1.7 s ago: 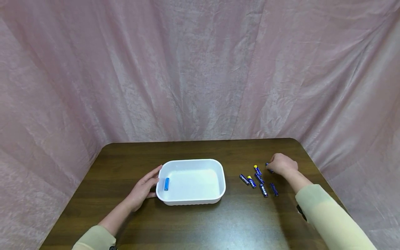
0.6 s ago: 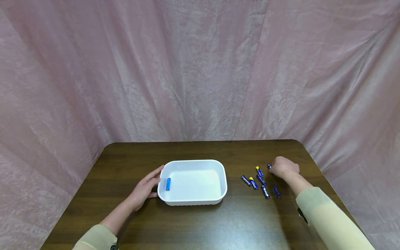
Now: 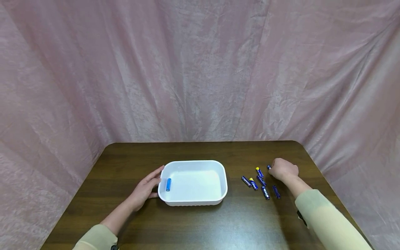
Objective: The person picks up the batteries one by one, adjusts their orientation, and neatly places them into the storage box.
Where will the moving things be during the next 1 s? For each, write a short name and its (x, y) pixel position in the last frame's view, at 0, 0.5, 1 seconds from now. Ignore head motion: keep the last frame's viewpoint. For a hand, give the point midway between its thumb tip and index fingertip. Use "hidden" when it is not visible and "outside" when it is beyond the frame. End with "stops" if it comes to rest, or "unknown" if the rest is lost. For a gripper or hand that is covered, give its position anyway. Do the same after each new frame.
right hand: (272, 172) (273, 170) (271, 162)

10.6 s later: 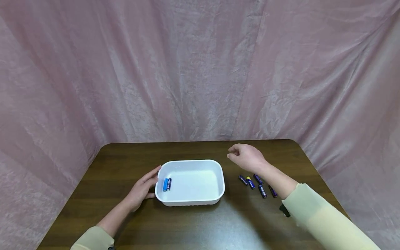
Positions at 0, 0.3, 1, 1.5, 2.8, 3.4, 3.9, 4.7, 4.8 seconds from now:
blue battery with yellow tip: hidden (257, 171) (257, 171) (257, 171) (257, 171) (259, 170) (258, 167) (254, 162) (253, 161)
right hand: (226, 153) (236, 153) (252, 158) (255, 162) (258, 170) (260, 170) (259, 168) (251, 160) (250, 159)

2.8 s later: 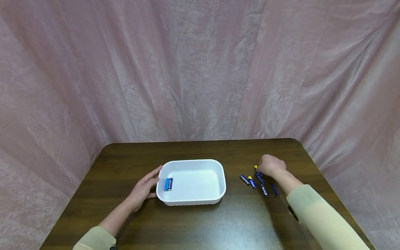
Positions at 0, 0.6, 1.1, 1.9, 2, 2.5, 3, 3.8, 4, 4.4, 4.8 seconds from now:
blue battery with yellow tip: (258, 170) (260, 170) (260, 167) (255, 162) (254, 160) (249, 158) (237, 158) (216, 160) (211, 161) (203, 162) (197, 166)
right hand: (259, 169) (262, 169) (260, 167) (252, 160) (251, 159) (245, 157) (234, 157) (214, 159) (208, 160) (201, 162) (194, 165)

